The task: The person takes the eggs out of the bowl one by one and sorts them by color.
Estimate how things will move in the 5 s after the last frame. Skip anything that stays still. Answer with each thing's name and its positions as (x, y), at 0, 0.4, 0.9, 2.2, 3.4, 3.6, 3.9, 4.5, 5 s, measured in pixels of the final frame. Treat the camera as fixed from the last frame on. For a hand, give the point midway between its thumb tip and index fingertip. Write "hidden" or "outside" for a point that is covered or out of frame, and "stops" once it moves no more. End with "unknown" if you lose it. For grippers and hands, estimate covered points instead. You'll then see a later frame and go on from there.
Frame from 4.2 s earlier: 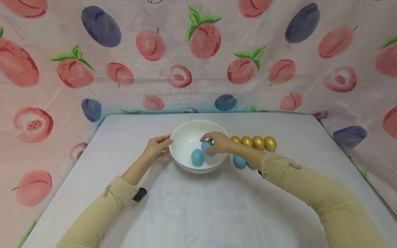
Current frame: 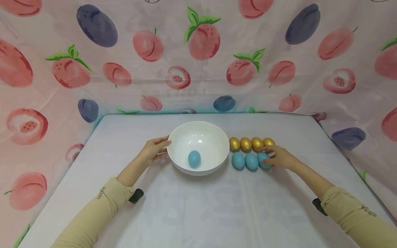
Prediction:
right hand: (260, 157) (262, 154) (264, 152) (263, 153) (260, 155) (258, 154) (256, 150) (222, 141) (196, 144)

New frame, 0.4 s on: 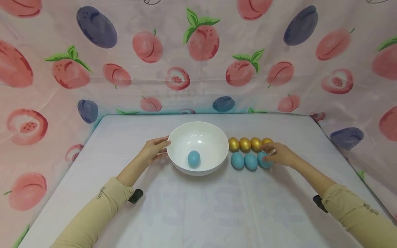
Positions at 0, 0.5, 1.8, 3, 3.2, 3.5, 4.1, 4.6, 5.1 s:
right hand: (262, 154) (263, 152) (262, 153) (259, 155) (257, 154) (255, 150) (221, 142) (196, 144) (189, 153)

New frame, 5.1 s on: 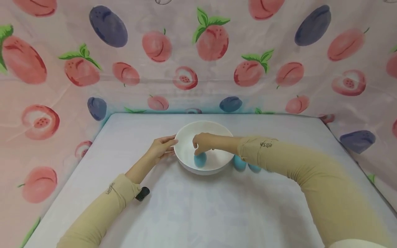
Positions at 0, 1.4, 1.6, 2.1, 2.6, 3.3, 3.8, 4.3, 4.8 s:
blue egg: (200, 158) (206, 151) (207, 149) (212, 151) (221, 152) (243, 163) (265, 167) (284, 160) (286, 159)
right hand: (197, 151) (203, 150) (204, 149) (209, 151) (218, 150) (241, 161) (261, 165) (281, 157) (282, 156)

